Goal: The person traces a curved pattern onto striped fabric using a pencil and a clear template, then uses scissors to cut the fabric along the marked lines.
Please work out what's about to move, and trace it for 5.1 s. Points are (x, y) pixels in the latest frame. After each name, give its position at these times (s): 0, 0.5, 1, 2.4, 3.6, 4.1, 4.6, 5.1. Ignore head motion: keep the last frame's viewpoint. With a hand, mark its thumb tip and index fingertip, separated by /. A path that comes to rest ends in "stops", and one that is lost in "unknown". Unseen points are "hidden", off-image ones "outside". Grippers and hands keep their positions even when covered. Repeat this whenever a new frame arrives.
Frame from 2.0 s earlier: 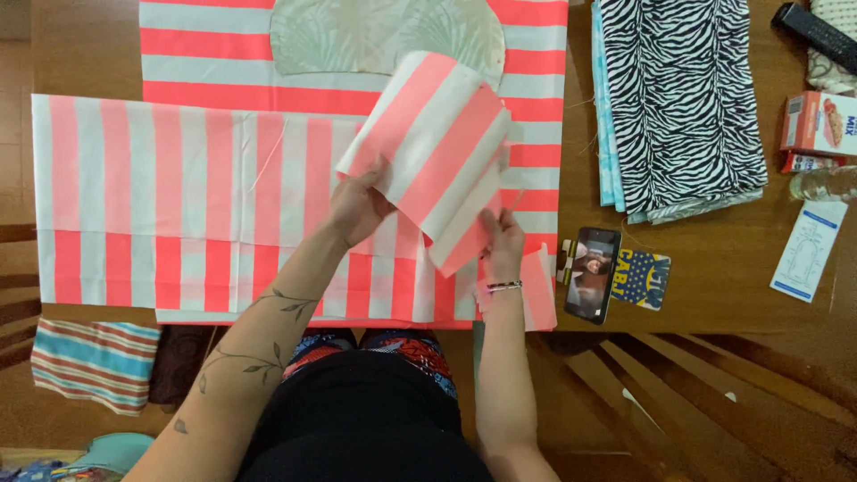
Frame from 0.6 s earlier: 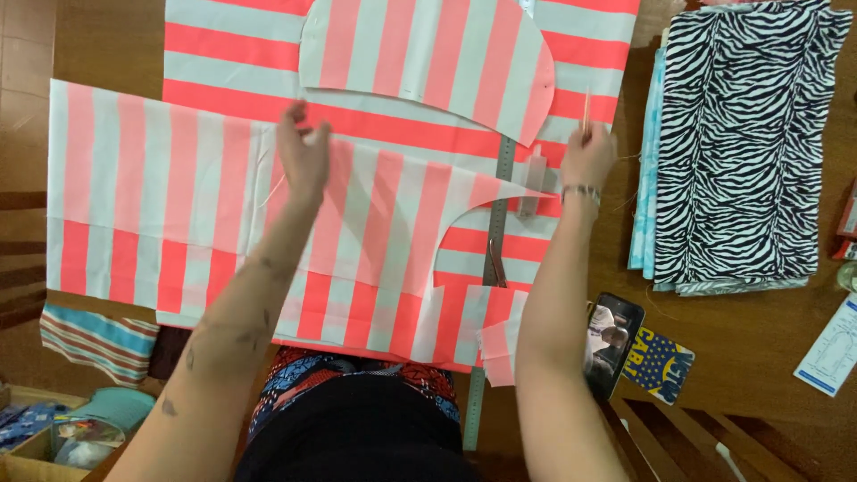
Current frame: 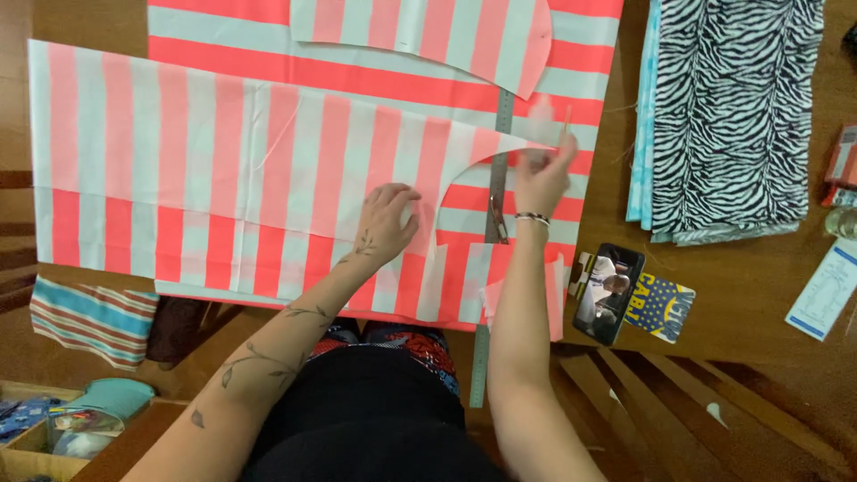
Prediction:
long folded striped fabric: (254, 187) (254, 187) (254, 187) (254, 187) (254, 187) (254, 187) (308, 212) (307, 211)
thin orange pen: (564, 131) (551, 162) stops
clear plastic pin box: (540, 131) (414, 211) (335, 185) (252, 161) (233, 14) stops
clear plastic box lid: (541, 123) (423, 202) (384, 169) (382, 184) stops
left hand: (415, 215)/(420, 199) (403, 223)/(406, 198) (313, 193)/(313, 175) (239, 173)/(236, 148) (278, 109)/(274, 96) (429, 172)/(443, 169) (449, 188)/(436, 183) (445, 187)/(433, 187)
right hand: (522, 154)/(565, 135) (386, 225)/(406, 205) (356, 194)/(384, 168) (305, 174)/(309, 167) (343, 190)/(343, 185) (423, 215)/(426, 211) stops

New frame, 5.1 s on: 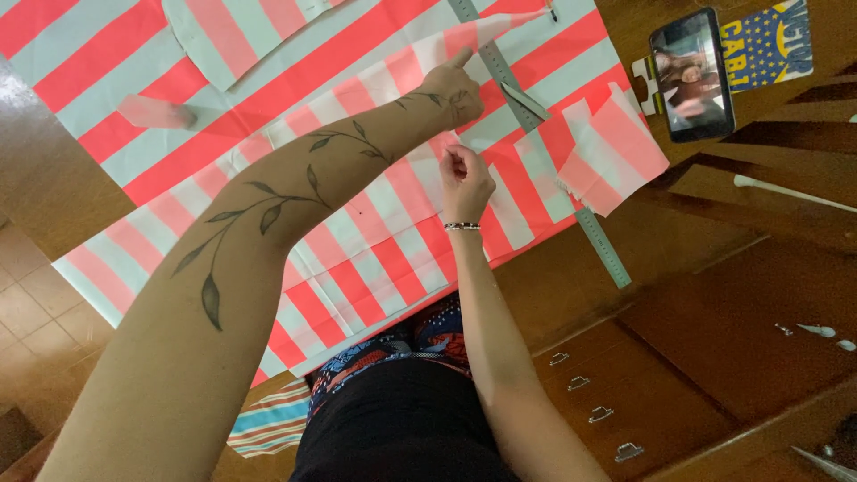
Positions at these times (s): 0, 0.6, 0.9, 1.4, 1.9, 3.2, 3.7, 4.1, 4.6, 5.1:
long folded striped fabric: (351, 230) (349, 231) (346, 232) (344, 229) (308, 231) (278, 247) (261, 246) (266, 248) (281, 248) (281, 248)
left hand: (449, 113)/(440, 121) (447, 119)/(435, 122) (447, 132)/(446, 129) (446, 128)/(435, 130) (296, 91)/(306, 88) (276, 130)/(283, 134) (273, 136)/(277, 130) (270, 125)/(289, 122) (273, 160)/(258, 137) (226, 221)/(180, 191)
right hand: (450, 152)/(448, 149) (451, 149)/(451, 145) (451, 149)/(451, 145) (442, 140)/(465, 153) (405, 169)/(403, 171) (307, 119)/(306, 125) (305, 124)/(294, 129) (306, 121)/(296, 125) (325, 166)/(321, 149) (359, 177)/(357, 171)

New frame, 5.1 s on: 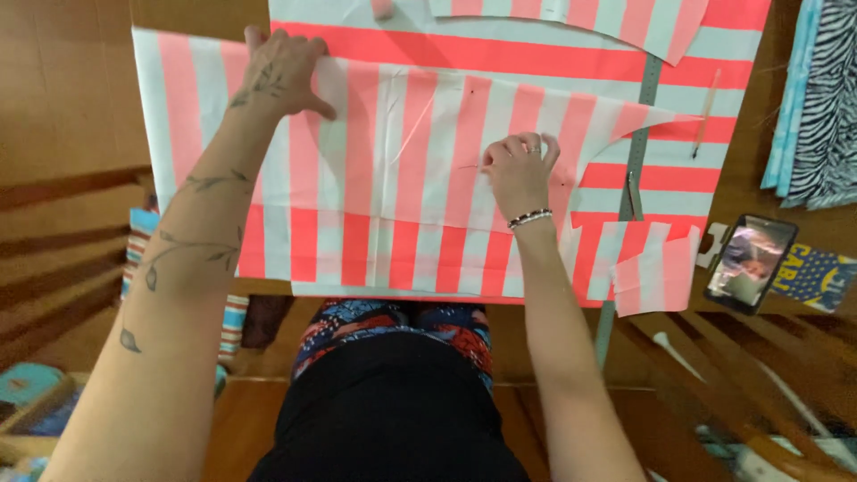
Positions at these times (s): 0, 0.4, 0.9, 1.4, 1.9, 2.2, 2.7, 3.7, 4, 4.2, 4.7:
left hand: (340, 120)/(317, 64) (334, 120)/(324, 60) (325, 121)/(314, 101) (310, 132)/(304, 111) (320, 149)/(318, 121) (325, 129)/(339, 75) (422, 210)/(434, 170) (408, 246)/(400, 255) (439, 215)/(420, 246) (444, 206)/(427, 232) (440, 209)/(423, 225)
right hand: (484, 168)/(492, 164) (356, 167)/(359, 166) (328, 169)/(331, 170) (327, 159)/(330, 164) (325, 157)/(330, 159) (394, 175)/(394, 171) (470, 172)/(484, 168) (448, 207)/(451, 201) stops

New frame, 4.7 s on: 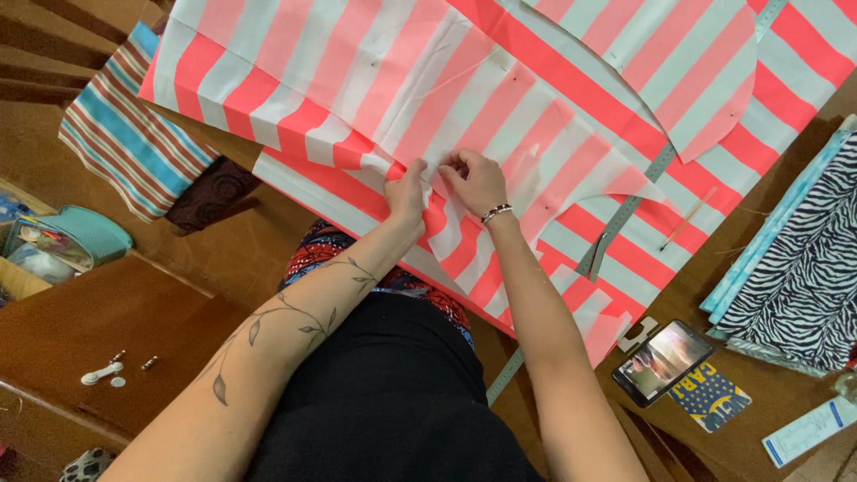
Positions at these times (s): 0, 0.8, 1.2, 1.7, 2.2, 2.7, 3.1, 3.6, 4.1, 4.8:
long folded striped fabric: (399, 114) (392, 117) (385, 115) (363, 98) (348, 86) (348, 86) (348, 86) (355, 95) (377, 95) (370, 86)
clear plastic box lid: (526, 166) (526, 164) (595, 187) (644, 93) hidden hidden hidden hidden hidden hidden
metal scissors: (597, 254) (597, 254) (596, 258) (594, 262) (593, 266) (594, 278) (623, 271) (493, 266) (496, 241) (500, 234)
left hand: (432, 162)/(407, 174) (409, 168)/(386, 170) (321, 155)/(309, 155) (281, 134)/(271, 128) (338, 185)/(326, 178) (410, 266)/(405, 268) (464, 291)/(460, 277) (546, 185)/(569, 147) (566, 186)/(569, 173) (563, 178)/(566, 168)
right hand: (439, 169)/(442, 167) (464, 162)/(483, 169) (581, 208)/(616, 199) (626, 121)/(669, 102) (571, 296)/(590, 296) (582, 309)/(596, 306) (593, 287)/(599, 303) (460, 276)/(480, 304) (479, 255)/(475, 261) (478, 240)/(474, 271)

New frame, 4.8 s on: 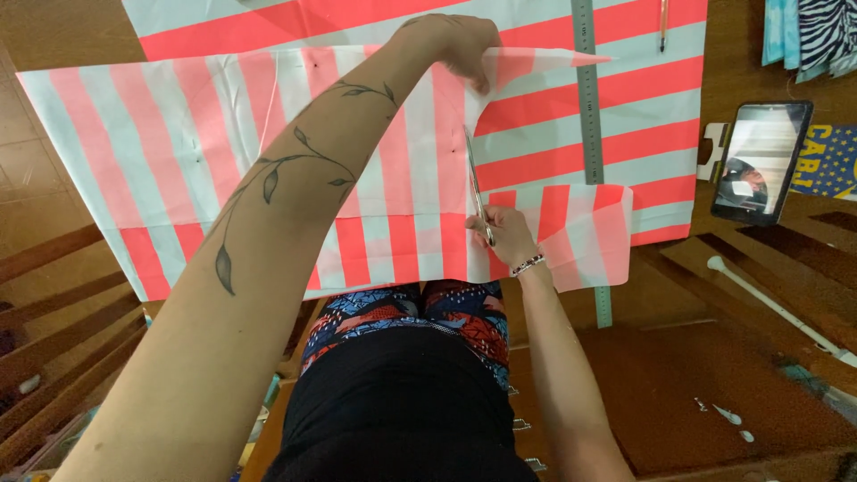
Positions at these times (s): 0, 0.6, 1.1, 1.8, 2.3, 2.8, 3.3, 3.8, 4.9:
long folded striped fabric: (274, 167) (275, 168) (270, 171) (271, 171) (258, 178) (261, 185) stops
metal scissors: (477, 191) (474, 190) (475, 171) (477, 169) (469, 137) (473, 133) (467, 121) (454, 100) (437, 75)
left hand: (483, 92)/(480, 78) (484, 93)/(481, 79) (484, 93)/(481, 70) (483, 92)/(477, 72) (483, 86)/(477, 65) (496, 45)/outside (319, 134)/(272, 115) (323, 132)/(278, 113) (324, 132)/(279, 112)
right hand: (460, 215)/(483, 241) (460, 219)/(481, 241) (459, 196)/(482, 220) (468, 199)/(478, 218) (463, 173)/(484, 188) (474, 167)/(485, 180) (473, 166)/(503, 175) (466, 146)/(498, 152) (458, 127)/(494, 127)

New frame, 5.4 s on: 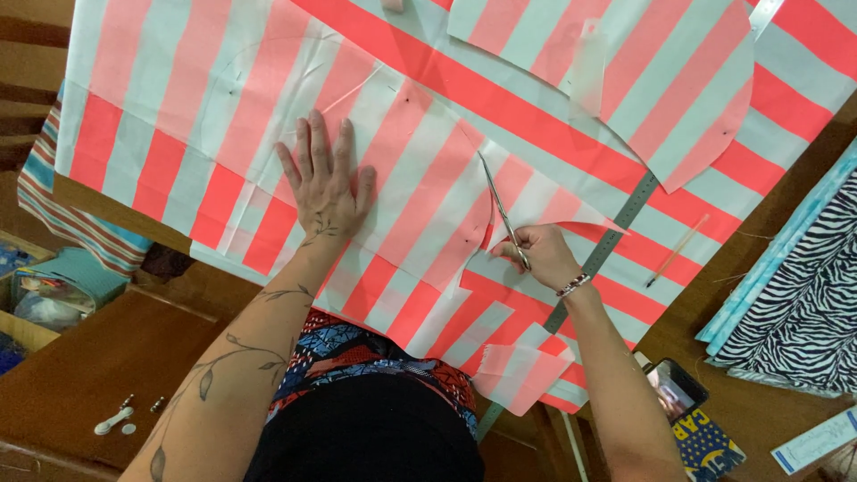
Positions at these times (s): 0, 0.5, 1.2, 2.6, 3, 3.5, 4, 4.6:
metal scissors: (501, 210) (500, 190) (504, 187) (497, 167) (485, 151) (484, 147) (472, 130) (466, 125)
right hand: (484, 247)/(512, 265) (492, 227)/(515, 237) (495, 228)/(530, 236) (491, 209)/(528, 219) (488, 195)/(524, 197) (482, 187)/(523, 194) (474, 171)/(512, 173) (468, 167)/(512, 163)

